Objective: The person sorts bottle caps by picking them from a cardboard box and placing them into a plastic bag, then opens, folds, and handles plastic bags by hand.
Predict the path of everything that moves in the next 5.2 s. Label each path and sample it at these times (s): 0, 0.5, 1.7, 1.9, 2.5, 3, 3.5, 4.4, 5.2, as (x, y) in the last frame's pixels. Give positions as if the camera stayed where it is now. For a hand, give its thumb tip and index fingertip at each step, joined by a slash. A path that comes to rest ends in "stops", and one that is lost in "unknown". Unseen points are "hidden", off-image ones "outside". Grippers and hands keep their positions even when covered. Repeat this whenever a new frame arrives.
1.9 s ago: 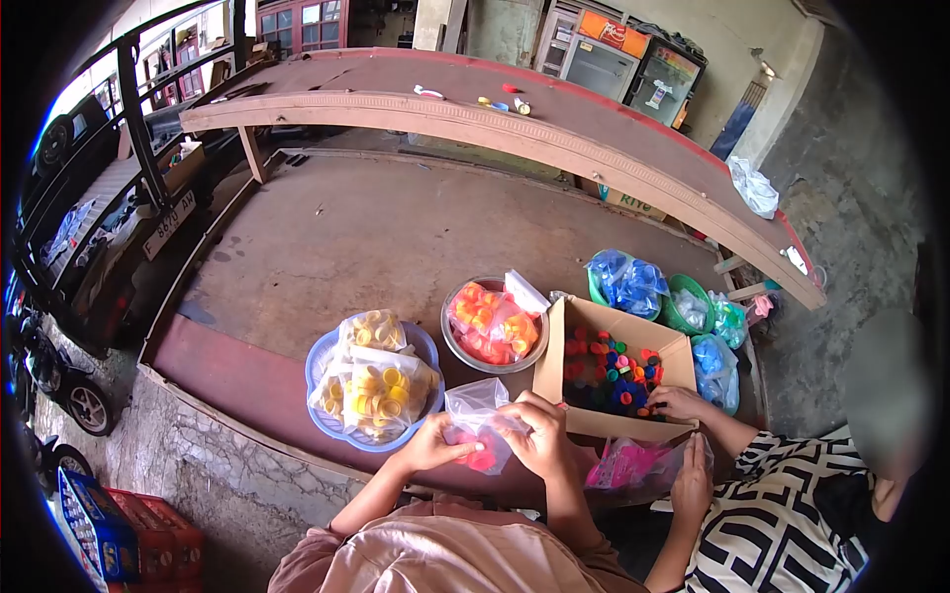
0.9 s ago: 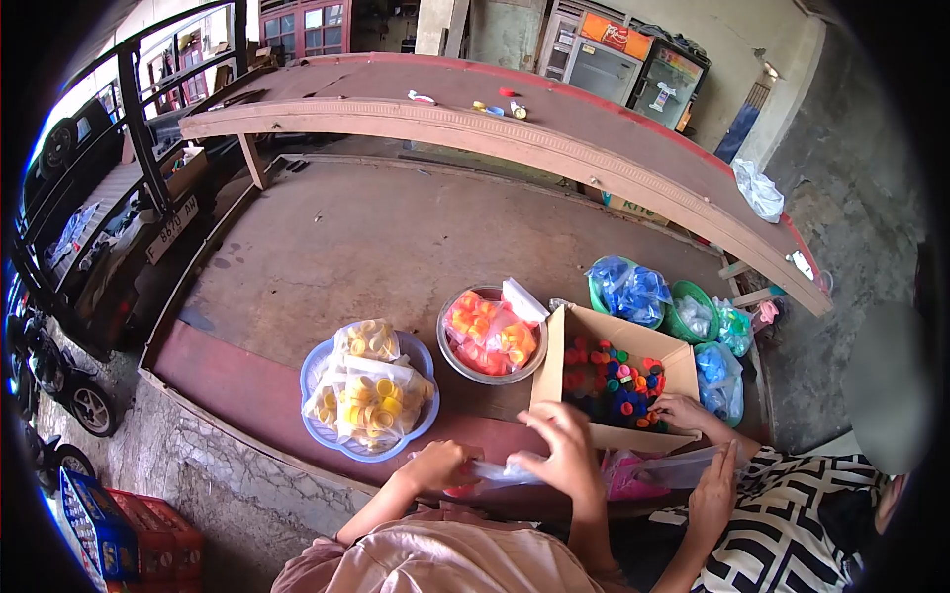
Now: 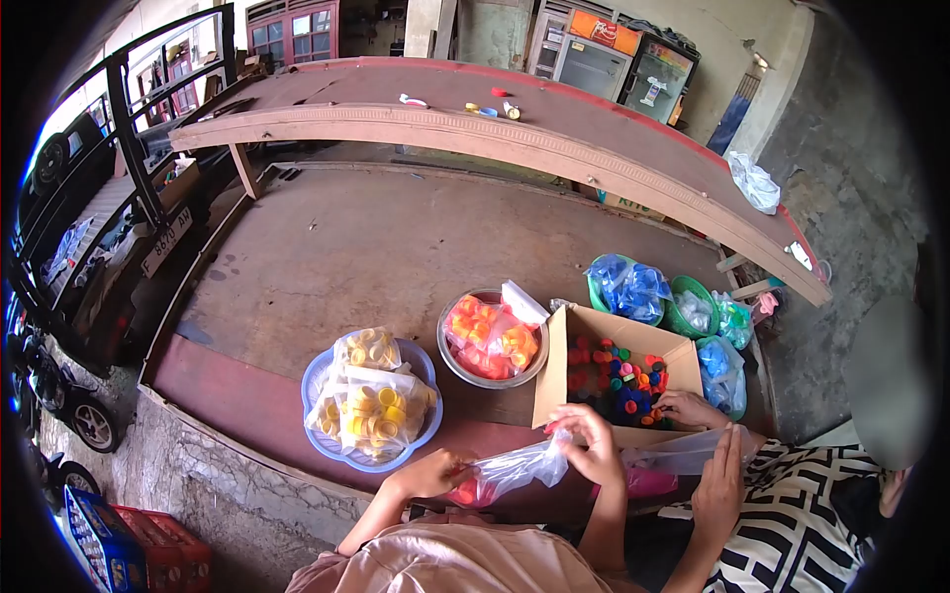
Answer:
clear plastic bag of red bottle caps: (506, 473) (503, 479) (497, 475) (482, 487) (493, 473) (500, 467) (502, 456) (518, 481) (505, 454)
left hand: (475, 475)/(482, 469) (495, 503)/(496, 486) (456, 494)/(463, 473) (461, 497)/(464, 478) (459, 491)/(457, 476) (458, 489)/(460, 471) (482, 465)/(497, 443) (478, 517)/(497, 504) (456, 494)/(496, 479)
right hand: (548, 448)/(558, 411) (526, 462)/(527, 426) (548, 474)/(556, 428) (510, 479)/(507, 467) (535, 450)/(548, 409) (569, 434)/(579, 410) (528, 448)/(532, 431) (545, 431)/(532, 412) (528, 447)/(534, 445)

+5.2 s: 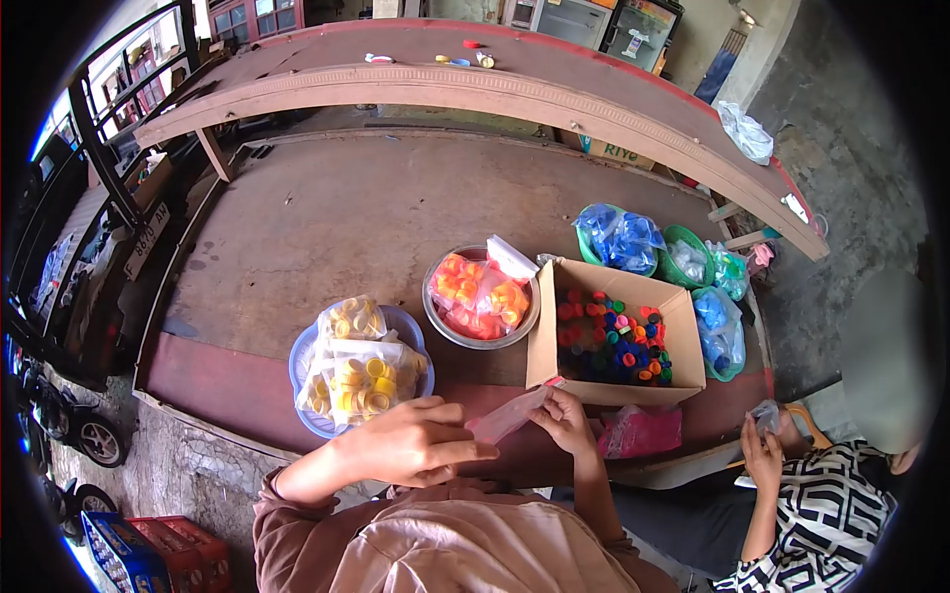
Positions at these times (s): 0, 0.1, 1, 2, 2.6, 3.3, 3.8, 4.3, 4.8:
clear plastic bag of red bottle caps: (502, 421) (503, 426) (503, 427) (491, 423) (486, 417) (495, 412) (492, 423) (507, 392) (517, 416)
left hand: (451, 471)/(492, 452) (465, 483)/(515, 465) (469, 484)/(519, 470) (451, 418)/(445, 404) (448, 400)/(438, 370) (482, 430)/(484, 422) (492, 451)/(486, 436) (486, 420)/(485, 409) (474, 437)/(476, 428)
right hand: (526, 411)/(532, 408) (520, 414)/(523, 411) (516, 410)/(506, 407) (531, 419)/(527, 415) (549, 402)/(541, 394) (494, 443)/(496, 406) (510, 446)/(511, 438) (520, 412)/(524, 407) (511, 434)/(513, 431)

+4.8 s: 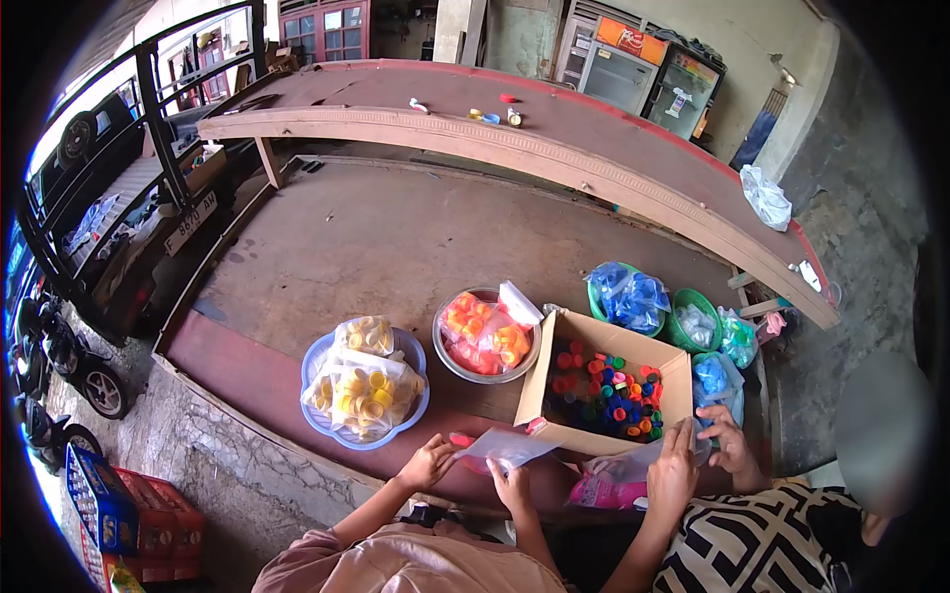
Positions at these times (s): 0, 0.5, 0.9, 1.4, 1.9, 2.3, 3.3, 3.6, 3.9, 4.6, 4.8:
clear plastic bag of red bottle caps: (497, 448) (483, 426) (480, 427) (482, 412) (472, 412) (479, 417) (480, 436) (476, 442) stops
left hand: (454, 459)/(458, 451) (454, 441)/(450, 448) (463, 446)/(447, 434) (468, 424)/(462, 424) (457, 416)/(460, 422) (455, 423)/(454, 435) (446, 433)/(444, 410) (446, 451)/(450, 444) (444, 459)/(446, 450) (438, 449)/(433, 438) (437, 447)/(432, 432)
right hand: (489, 463)/(492, 461) (494, 443)/(498, 442) (488, 436)/(494, 437) (499, 421)/(497, 422) (492, 426)/(491, 425) (499, 421)/(490, 427) (512, 448)/(519, 442) (506, 459)/(505, 452) (504, 463)/(505, 451) (509, 460)/(515, 453) (506, 461)/(513, 451)

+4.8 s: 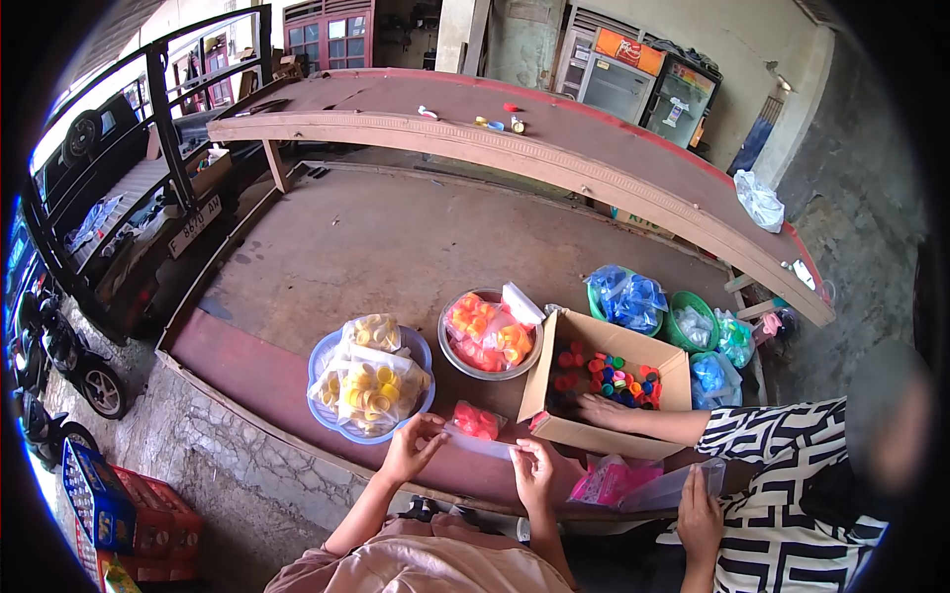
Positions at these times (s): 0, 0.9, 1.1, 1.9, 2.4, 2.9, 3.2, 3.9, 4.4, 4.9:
left hand: (444, 437)/(439, 423) (459, 431)/(459, 416) (458, 424)/(457, 420) (454, 415)/(451, 410) (452, 412)/(451, 390) (449, 414)/(439, 409) (449, 404)/(438, 401) (447, 412)/(448, 409) (452, 415)/(452, 411) (456, 421)/(463, 411)
right hand: (511, 453)/(518, 442) (515, 444)/(522, 428) (520, 436)/(523, 422) (519, 426)/(523, 422) (517, 432)/(528, 415) (510, 437)/(522, 419) (528, 420)/(539, 407) (519, 432)/(519, 427) (522, 430)/(522, 426) (513, 437)/(516, 429)

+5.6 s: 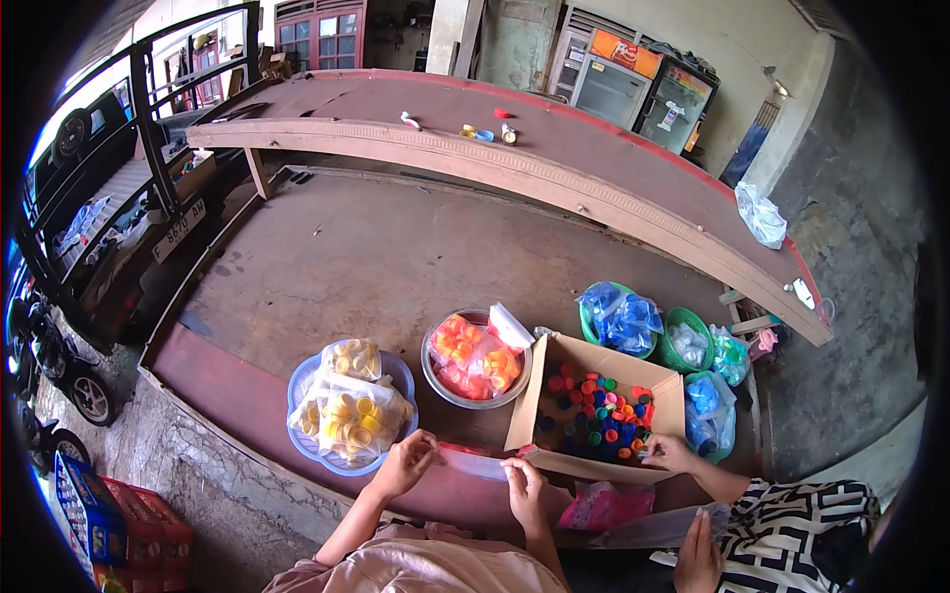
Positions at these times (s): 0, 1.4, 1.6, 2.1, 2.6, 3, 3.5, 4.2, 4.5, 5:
clear plastic bag of red bottle caps: (471, 463) (463, 466) (463, 465) (466, 465) (460, 473) (458, 480) (458, 483) (446, 505) (445, 506) (441, 513)
left hand: (435, 450)/(437, 445) (437, 462)/(439, 452) (438, 463)/(436, 454) (434, 456)/(433, 441) (436, 481)/(434, 457) (443, 490)/(445, 470) (442, 499)/(451, 489) (443, 539)/(452, 518) (447, 543)/(449, 522) (448, 544)/(457, 526)
right hand: (505, 470)/(505, 462) (492, 476)/(493, 467) (495, 470)/(494, 463) (498, 468)/(502, 454) (485, 483)/(486, 471) (478, 488)/(482, 471) (480, 504)/(475, 492) (460, 539)/(457, 522) (450, 547)/(460, 526) (447, 544)/(458, 521)

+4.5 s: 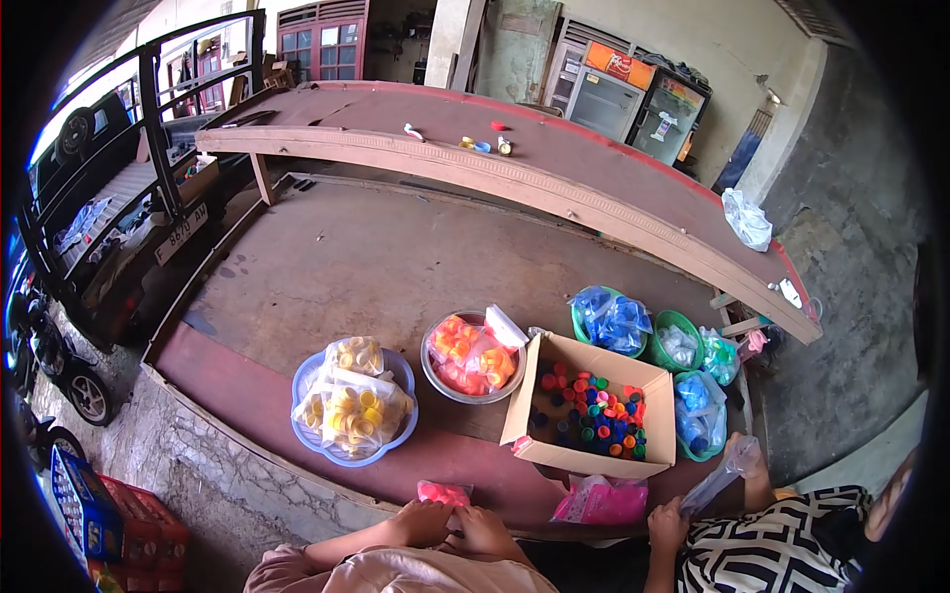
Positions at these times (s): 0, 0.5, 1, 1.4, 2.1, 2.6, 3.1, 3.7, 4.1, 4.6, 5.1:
clear plastic bag of red bottle caps: (444, 495) (439, 501) (436, 503) (449, 512) (449, 515) (452, 513) (455, 506) (457, 496) (457, 500) (459, 493) (463, 476)
left hand: (445, 531)/(448, 512) (447, 531)/(456, 513) (448, 531)/(450, 506) (442, 516)/(445, 501) (448, 504)/(451, 491) (446, 520)/(448, 498) (445, 512)/(448, 491) (452, 494)/(451, 482) (458, 512)/(450, 495) (447, 491)/(451, 478) (465, 489)/(471, 449)
right hand: (448, 535)/(458, 514) (445, 532)/(456, 510) (452, 529)/(462, 505) (452, 519)/(457, 505) (457, 511)/(463, 494) (448, 517)/(460, 494) (460, 509)/(465, 493) (465, 491)/(468, 478) (459, 511)/(466, 493) (469, 485)/(470, 478) (469, 482)/(473, 454)

